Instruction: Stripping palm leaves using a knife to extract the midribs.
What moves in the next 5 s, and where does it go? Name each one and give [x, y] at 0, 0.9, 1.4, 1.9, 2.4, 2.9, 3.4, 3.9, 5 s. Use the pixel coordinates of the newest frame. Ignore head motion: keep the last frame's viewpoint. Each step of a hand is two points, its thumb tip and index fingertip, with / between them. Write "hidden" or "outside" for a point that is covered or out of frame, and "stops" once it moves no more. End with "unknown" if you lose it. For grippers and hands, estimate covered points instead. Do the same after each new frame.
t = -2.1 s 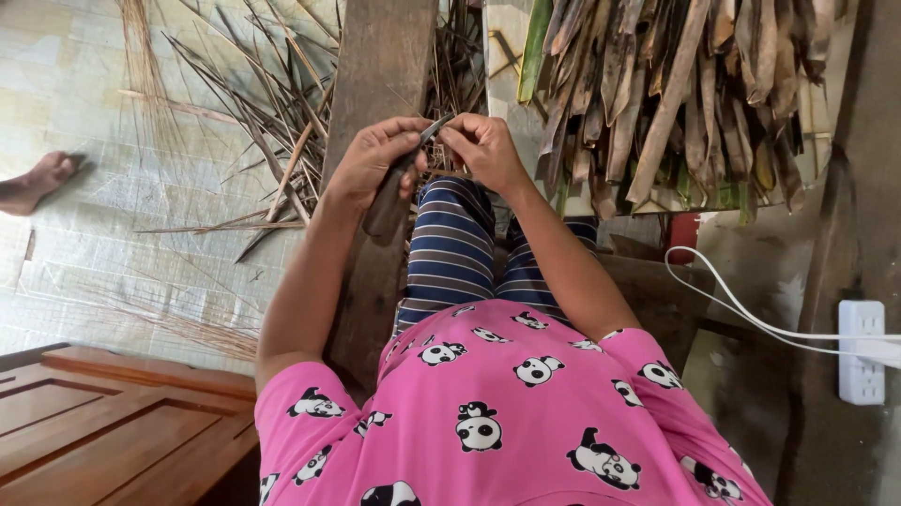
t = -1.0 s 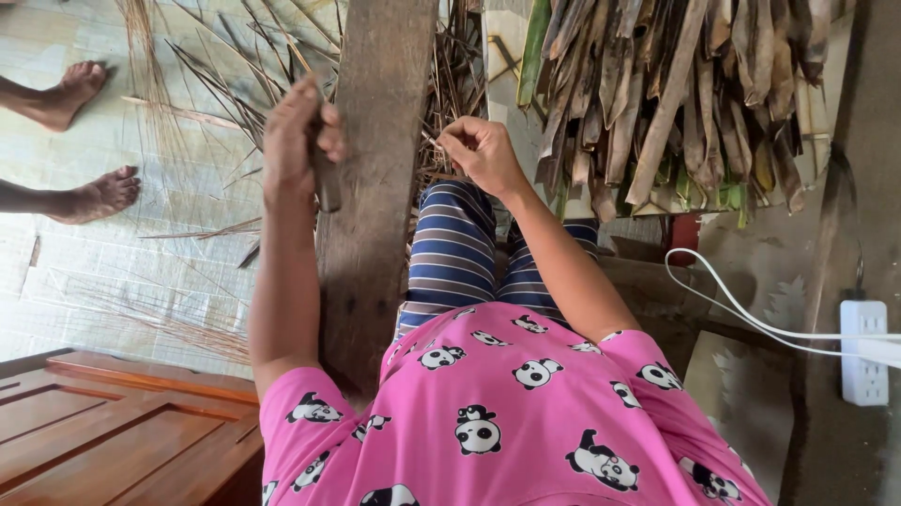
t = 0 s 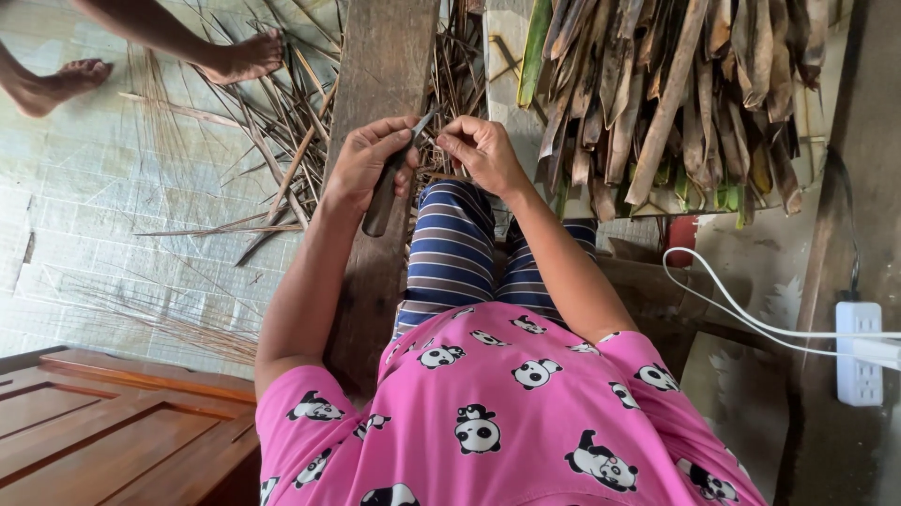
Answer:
small knife with dark handle: [393, 171] [347, 158] [393, 179] [344, 151] [380, 172] [373, 166] [343, 152] [384, 172] [359, 163]
left hand: [404, 133]/[410, 123] [349, 108]/[360, 90] [409, 138]/[414, 130] [339, 99]/[344, 88] [391, 128]/[400, 114] [382, 119]/[387, 108] [337, 99]/[352, 80] [391, 123]/[403, 115] [361, 113]/[375, 97]

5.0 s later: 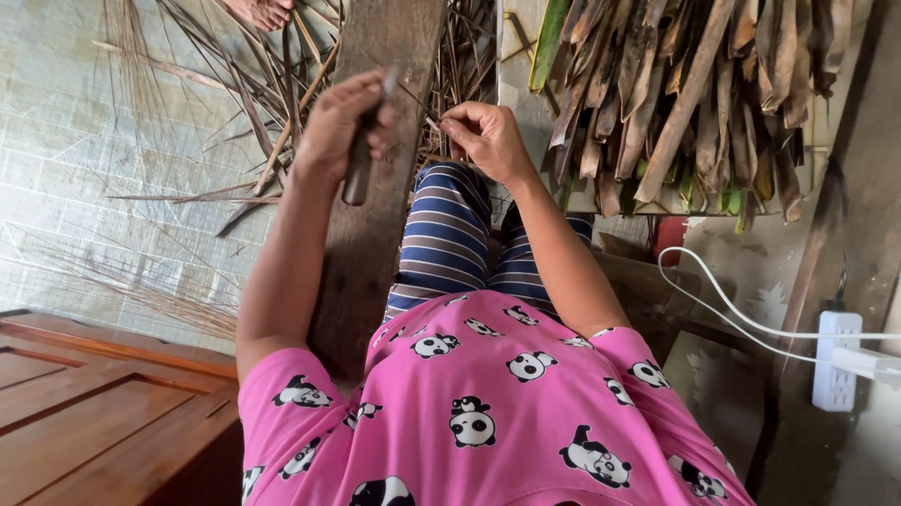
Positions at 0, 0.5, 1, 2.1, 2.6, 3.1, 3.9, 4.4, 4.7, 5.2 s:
small knife with dark handle: [366, 138] [395, 161] [383, 152] [382, 153] [354, 137] [384, 142] [411, 164] [348, 125] [368, 142] [396, 155]
thin palm leaf midrib: [421, 104] [413, 90] [411, 92] [413, 92] [416, 92] [422, 75] [423, 87] [420, 118] [416, 91] [418, 91]
left hand: [373, 85]/[388, 71] [417, 122]/[426, 113] [401, 109]/[413, 101] [397, 104]/[407, 102] [355, 81]/[372, 66] [389, 93]/[400, 71] [427, 124]/[432, 111] [341, 69]/[345, 57] [374, 90]/[388, 80] [413, 113]/[424, 107]

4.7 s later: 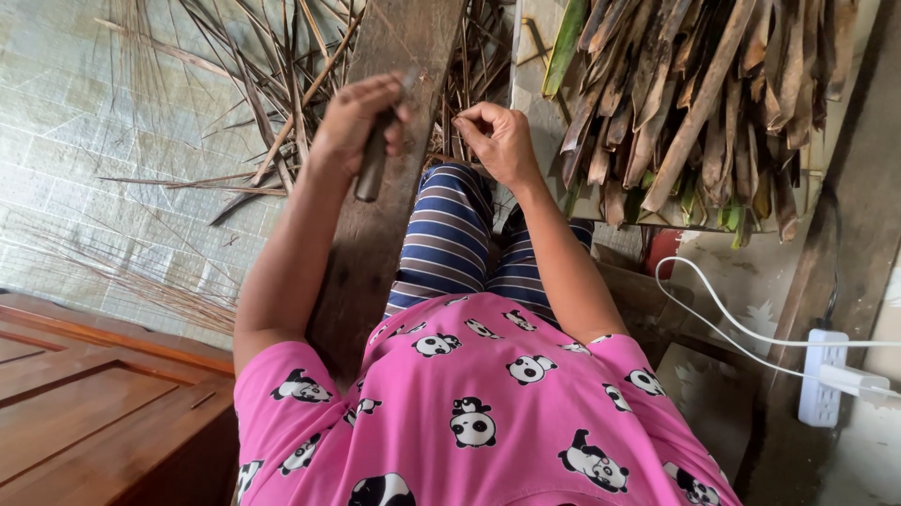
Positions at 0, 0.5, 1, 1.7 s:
small knife with dark handle: [379, 138] [406, 152] [342, 107] [402, 147]
left hand: [389, 85]/[403, 77] [426, 112]/[437, 106] [335, 50]/[345, 33] [423, 107]/[433, 102]

